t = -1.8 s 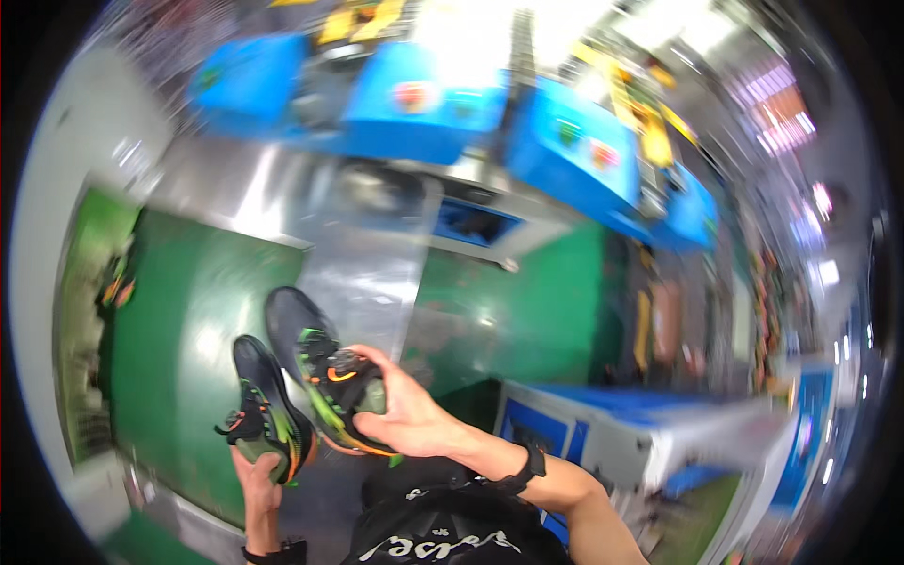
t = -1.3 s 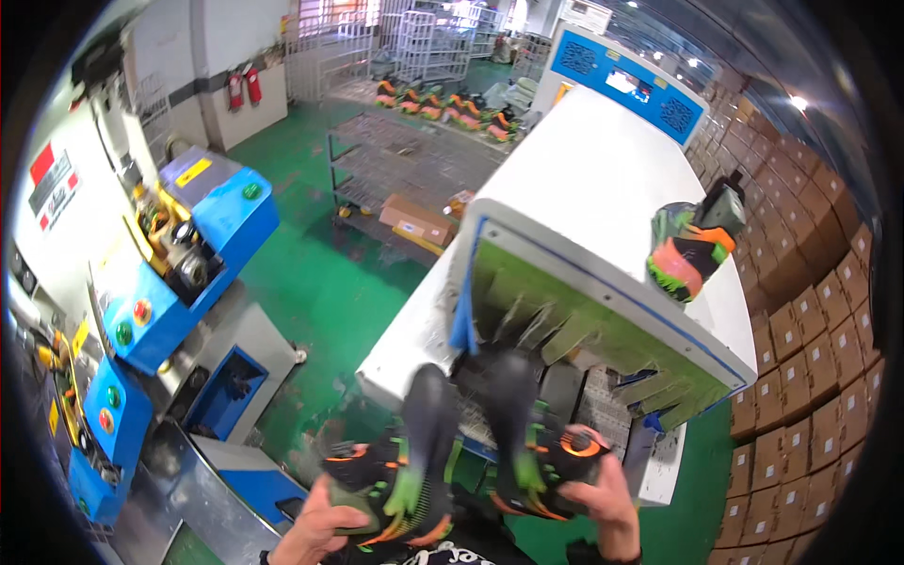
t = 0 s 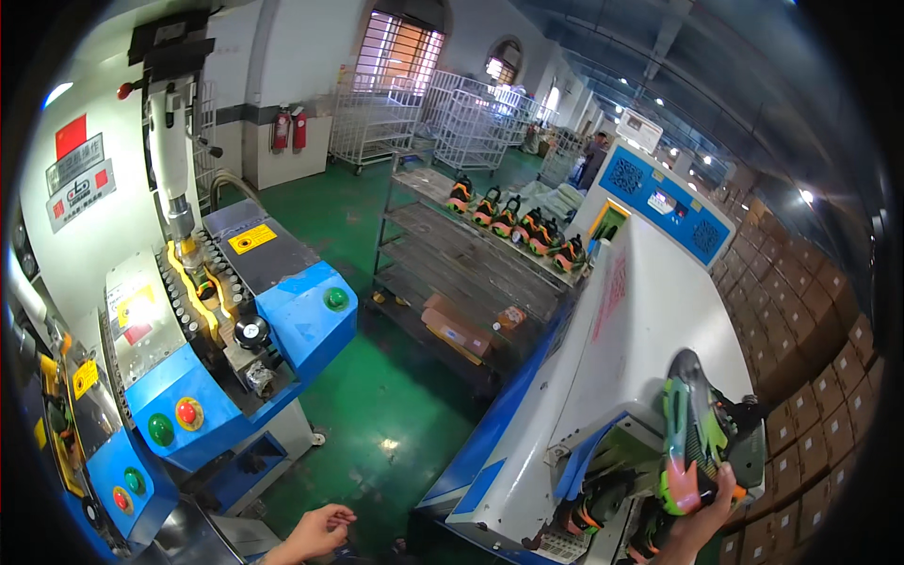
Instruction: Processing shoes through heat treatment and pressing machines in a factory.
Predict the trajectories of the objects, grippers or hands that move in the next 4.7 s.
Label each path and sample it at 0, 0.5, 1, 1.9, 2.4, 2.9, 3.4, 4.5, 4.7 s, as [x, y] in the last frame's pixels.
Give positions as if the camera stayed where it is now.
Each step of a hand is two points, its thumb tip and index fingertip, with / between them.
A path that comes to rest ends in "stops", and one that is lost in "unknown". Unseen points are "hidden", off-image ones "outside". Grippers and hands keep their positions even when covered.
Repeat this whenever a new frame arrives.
black, green and orange sneaker: [702, 435] [469, 367] [447, 303] [526, 281] [536, 289] [544, 292] [544, 292] hidden hidden
left hand: [347, 529]/[353, 516] [308, 521]/[311, 513] [300, 451]/[304, 446] [357, 374]/[357, 377] [367, 359]/[365, 362] [371, 366]/[370, 370] [322, 368]/[325, 368] outside outside
right hand: [728, 468]/[723, 457] [513, 381]/[506, 373] [462, 309]/[470, 313] [517, 293]/[534, 296] [529, 294]/[547, 293] [529, 310]/[546, 308] [442, 274]/[443, 272] unknown

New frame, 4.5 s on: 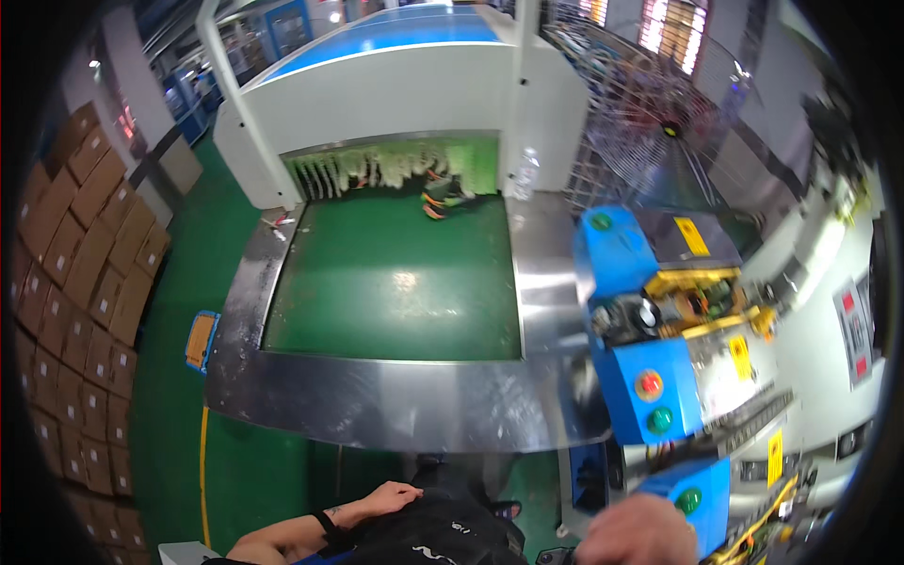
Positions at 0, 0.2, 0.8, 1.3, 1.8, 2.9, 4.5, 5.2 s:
black, green and orange sneaker: [446, 202] [446, 202] [452, 203] [457, 271] [514, 367] [706, 335] [717, 296] [717, 296]
black, green and orange sneaker: [703, 301] [703, 301] [703, 301] [703, 301] [703, 301] [695, 259] [503, 392] [332, 390]
left hand: [414, 495]/[418, 493] [377, 437]/[383, 432] [352, 300]/[346, 286] [368, 296]/[357, 277] [478, 376]/[505, 350] [674, 255]/[683, 244] [468, 396]/[483, 383] [336, 407]/[322, 384]
right hand: [584, 546]/[604, 523] [480, 369]/[483, 357] [450, 190]/[470, 201] [486, 310]/[496, 306] [491, 438]/[539, 403] [701, 390]/[703, 389] [588, 455]/[617, 436] [445, 409]/[451, 394]

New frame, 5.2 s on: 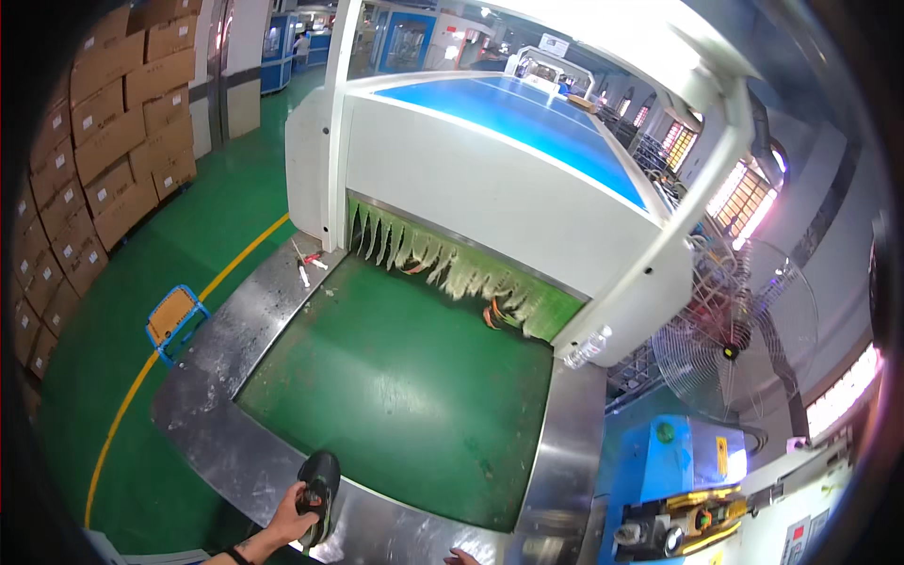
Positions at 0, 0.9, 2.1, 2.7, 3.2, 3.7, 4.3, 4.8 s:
black, green and orange sneaker: [415, 263] [407, 281] hidden hidden hidden hidden hidden hidden
left hand: [316, 515]/[304, 482] [343, 397]/[339, 376] outside unknown
right hand: outside/[457, 553] [413, 297]/[425, 292] unknown

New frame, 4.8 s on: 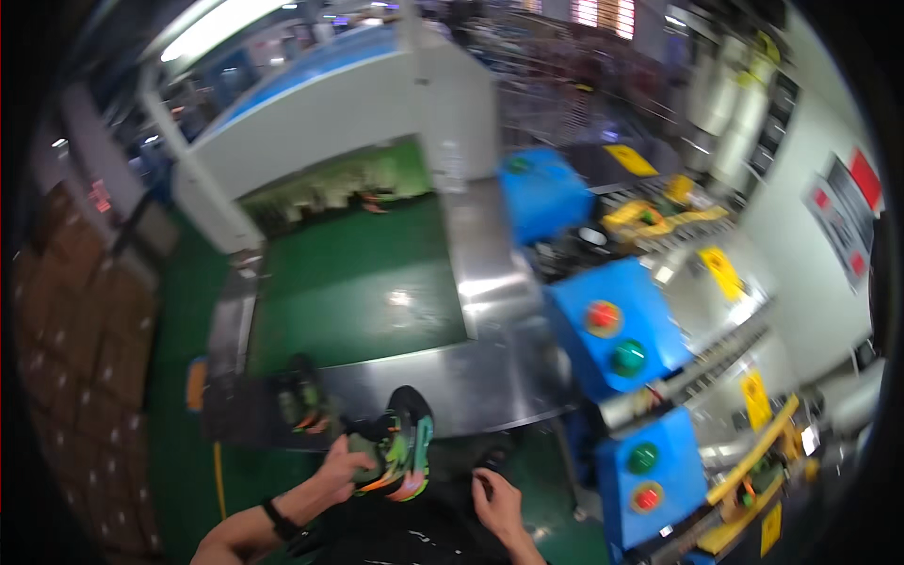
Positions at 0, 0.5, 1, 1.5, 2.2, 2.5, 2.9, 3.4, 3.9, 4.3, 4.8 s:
black, green and orange sneaker: [302, 395] [302, 395] [282, 382] [243, 461] outside outside hidden hidden hidden hidden hidden
black, green and orange sneaker: [395, 445] [365, 422] [349, 414] [197, 553] outside outside hidden hidden hidden hidden hidden
black, green and orange sneaker: [376, 201] [376, 201] [376, 201] [376, 201] [376, 201] [376, 201] [376, 201] [376, 201] [368, 171] [314, 276] [355, 250]
left hand: [372, 462]/[365, 440] [315, 445]/[274, 416] [262, 398]/[269, 379] [189, 400]/[243, 440] unknown
right hand: [475, 481]/[477, 471] [393, 475]/[421, 435] [341, 434]/[372, 416] [156, 521]/outside unknown

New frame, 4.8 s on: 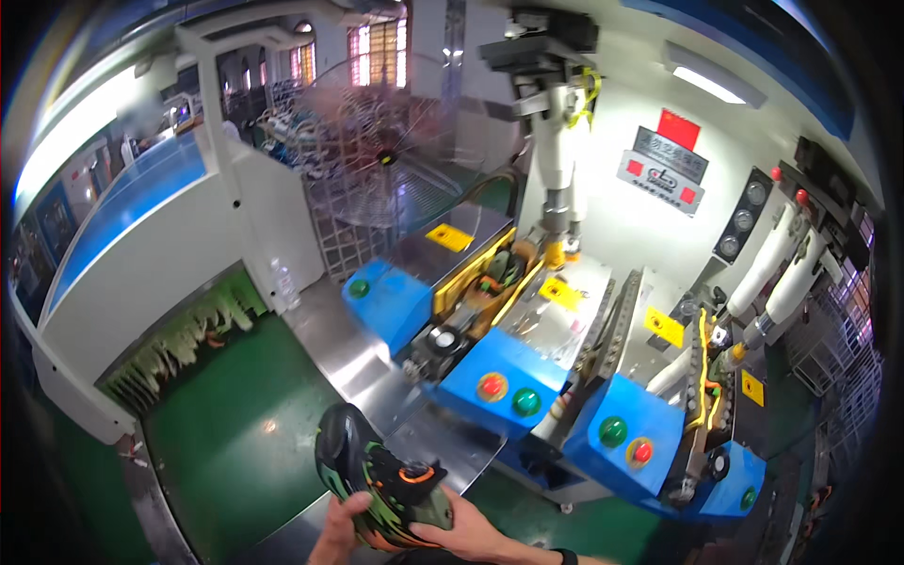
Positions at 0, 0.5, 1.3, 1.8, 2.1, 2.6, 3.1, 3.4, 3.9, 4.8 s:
black, green and orange sneaker: [497, 274] [497, 274] [351, 305] [311, 404] [349, 390] [345, 424] [313, 552] [275, 555] stops
black, green and orange sneaker: [379, 477] [511, 389] [511, 287] [508, 268] [513, 278] [500, 263] stops
black, green and orange sneaker: hidden hidden hidden hidden hidden hidden hidden [166, 365] [166, 365] [288, 476]
left hand: [368, 498]/[373, 466] [476, 284]/[457, 269] [320, 336]/[324, 325] [281, 418]/[293, 411] [318, 411]/[324, 403] [324, 454]/[319, 426] [308, 556]/[291, 547] outside/[266, 562] [223, 489]/[207, 479] [222, 473]/[211, 467]
right hand: [409, 527]/[417, 484] [540, 438]/[564, 406] [530, 276]/[527, 278] [503, 256]/[524, 246] [506, 267]/[530, 265] [497, 438]/[516, 398] [469, 516]/[462, 499] [421, 513]/[416, 499] [205, 439]/[198, 426] [318, 470]/[315, 455]

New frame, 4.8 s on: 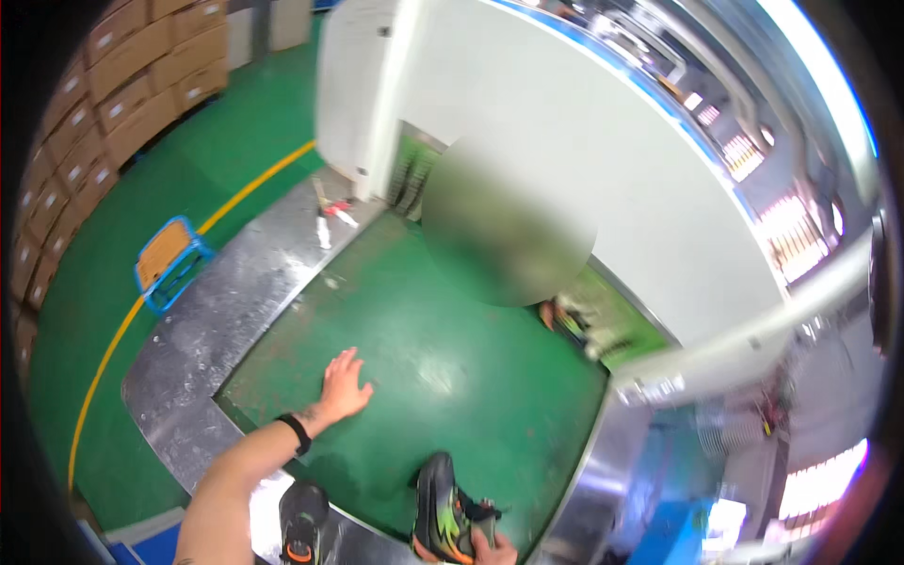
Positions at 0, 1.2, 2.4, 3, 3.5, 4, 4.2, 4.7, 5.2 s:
black, green and orange sneaker: [302, 523] [302, 523] [302, 523] [302, 523] [302, 523] [302, 523] [328, 532] [387, 535] hidden

